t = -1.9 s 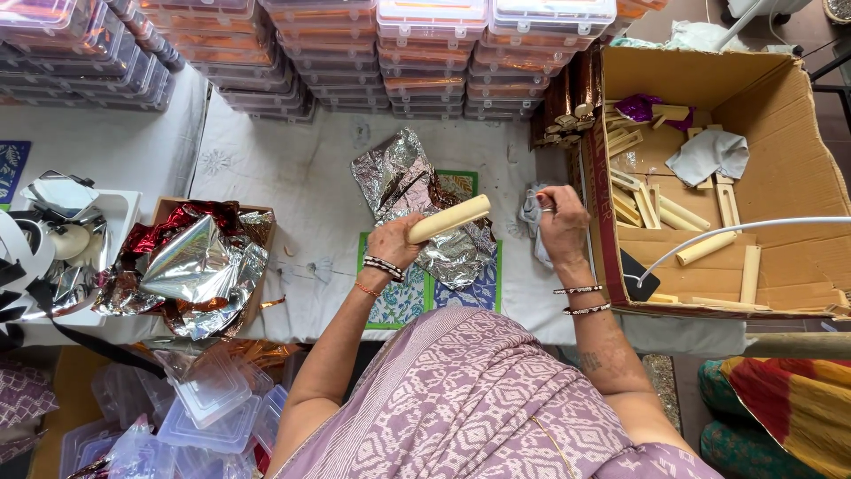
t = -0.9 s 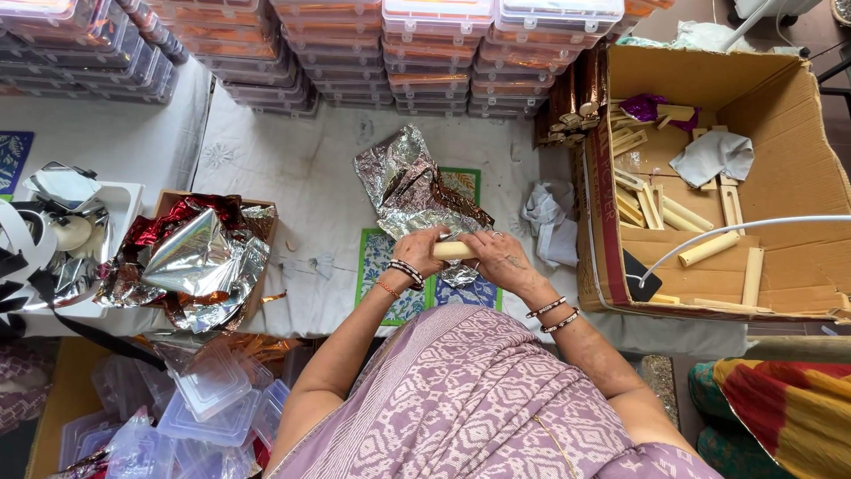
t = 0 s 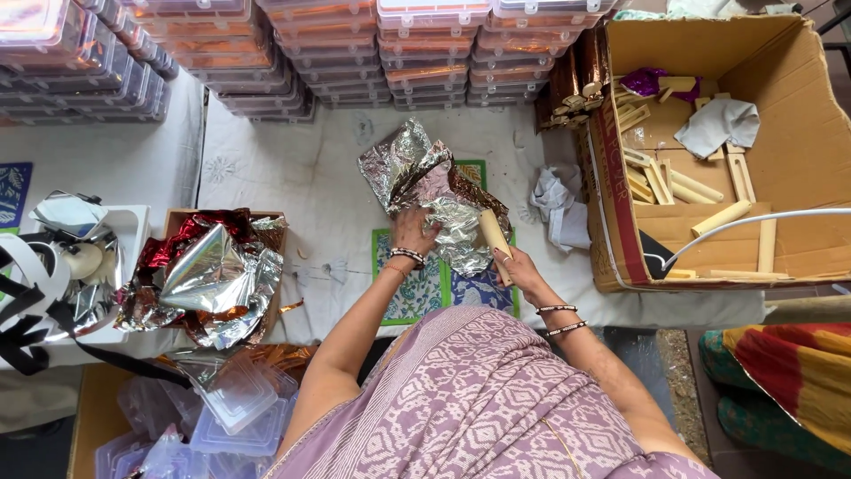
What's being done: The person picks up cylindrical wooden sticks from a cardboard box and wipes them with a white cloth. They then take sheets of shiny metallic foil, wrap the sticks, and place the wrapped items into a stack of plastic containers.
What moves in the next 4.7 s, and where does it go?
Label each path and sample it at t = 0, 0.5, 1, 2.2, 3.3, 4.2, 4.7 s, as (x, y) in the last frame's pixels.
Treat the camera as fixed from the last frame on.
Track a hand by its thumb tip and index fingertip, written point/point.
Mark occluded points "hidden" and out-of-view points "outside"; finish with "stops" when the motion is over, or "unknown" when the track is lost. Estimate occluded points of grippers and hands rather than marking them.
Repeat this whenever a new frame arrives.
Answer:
cylindrical wooden stick: (496, 246) (458, 250) (525, 250) (467, 232) (490, 204) (465, 229) (450, 240)
copper and silver foil sheet: (452, 206) (427, 202) (431, 208) (456, 205) (463, 203) (461, 196) (459, 197)
left hand: (440, 226)/(429, 209) (456, 257)/(454, 234) (450, 264)/(444, 239) (459, 273)/(459, 246) (441, 232)/(432, 203) (427, 254)/(428, 250) (422, 257)/(421, 250)
right hand: (494, 251)/(493, 256) (448, 269)/(454, 250) (513, 252)/(528, 242) (483, 250)/(477, 223) (502, 226)/(504, 200) (489, 238)/(477, 219) (480, 248)/(465, 226)

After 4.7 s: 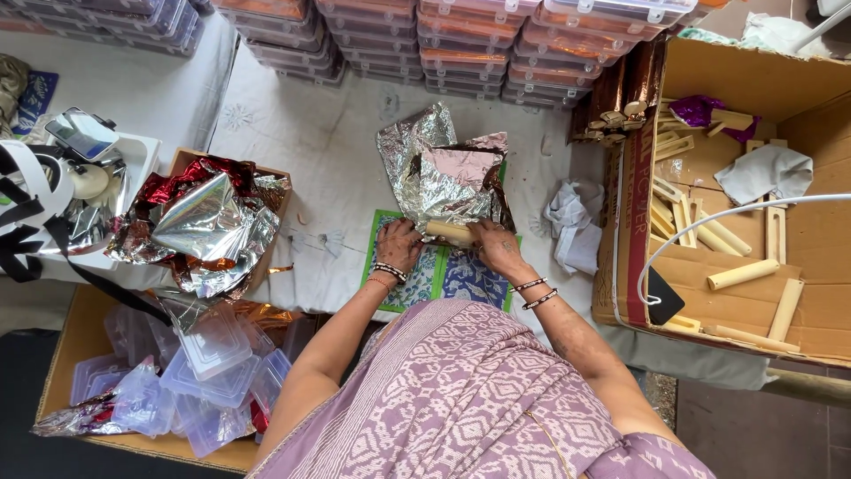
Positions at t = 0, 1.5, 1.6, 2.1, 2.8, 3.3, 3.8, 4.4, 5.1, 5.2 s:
left hand: (420, 244)/(420, 237) (429, 221)/(430, 216) (429, 219)/(430, 215) (431, 217)/(442, 211) (432, 233)/(443, 217) (432, 234)/(444, 216) (431, 227)/(437, 214) (434, 222)/(432, 213) (422, 223)/(430, 206) (421, 219)/(430, 206)
right hand: (480, 248)/(470, 222) (476, 229)/(477, 219) (473, 234)/(476, 220) (484, 226)/(482, 219) (495, 215)/(495, 207) (470, 239)/(466, 220) (471, 227)/(464, 215) (467, 231)/(468, 211) stops

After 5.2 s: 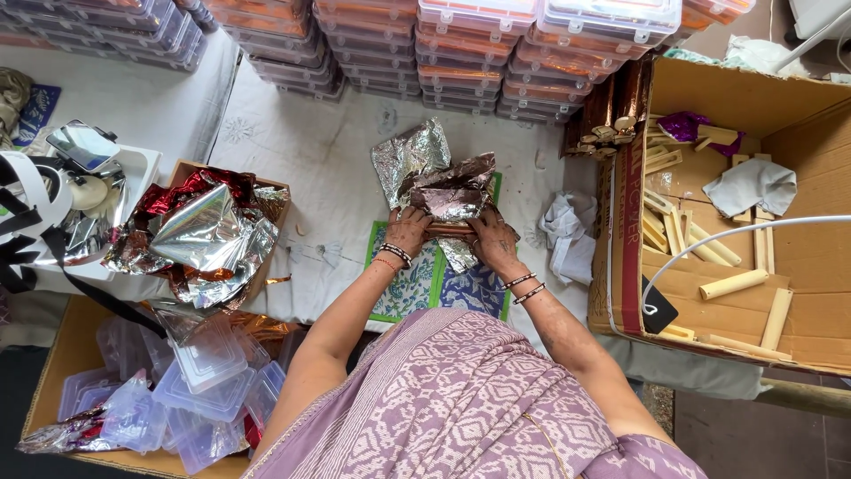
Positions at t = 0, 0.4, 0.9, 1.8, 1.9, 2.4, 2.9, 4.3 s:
cylindrical wooden stick: (451, 229) (451, 230) (451, 230) (449, 229) (448, 230) (447, 226) (449, 228) (462, 212)
copper and silver foil sheet: (451, 197) (450, 203) (448, 203) (447, 205) (446, 206) (443, 206) (449, 224) (462, 212)
left hand: (422, 232)/(431, 219) (428, 237)/(430, 217) (423, 232)/(431, 217) (427, 240)/(434, 217) (423, 235)/(431, 221) (423, 233)/(434, 215) (423, 230)/(430, 215) (450, 202)/(452, 198)

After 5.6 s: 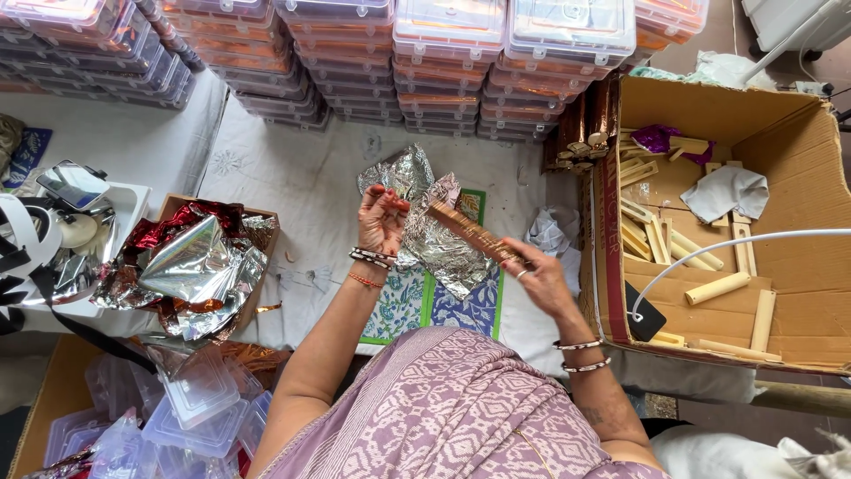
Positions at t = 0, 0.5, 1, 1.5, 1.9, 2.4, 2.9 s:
cylindrical wooden stick: (481, 237) (607, 162) (603, 115) (603, 107) (607, 113) stops
copper and silver foil sheet: (481, 237) (607, 162) (603, 115) (603, 107) (607, 113) stops
left hand: (387, 193)/(380, 189) (406, 289)/(397, 251) stops
right hand: (506, 266)/(504, 240) (606, 199)/(625, 187) (594, 124)/(612, 114) (568, 122)/(594, 106) (550, 142)/(564, 132) (475, 259)/(478, 244) (481, 268)/(483, 254)

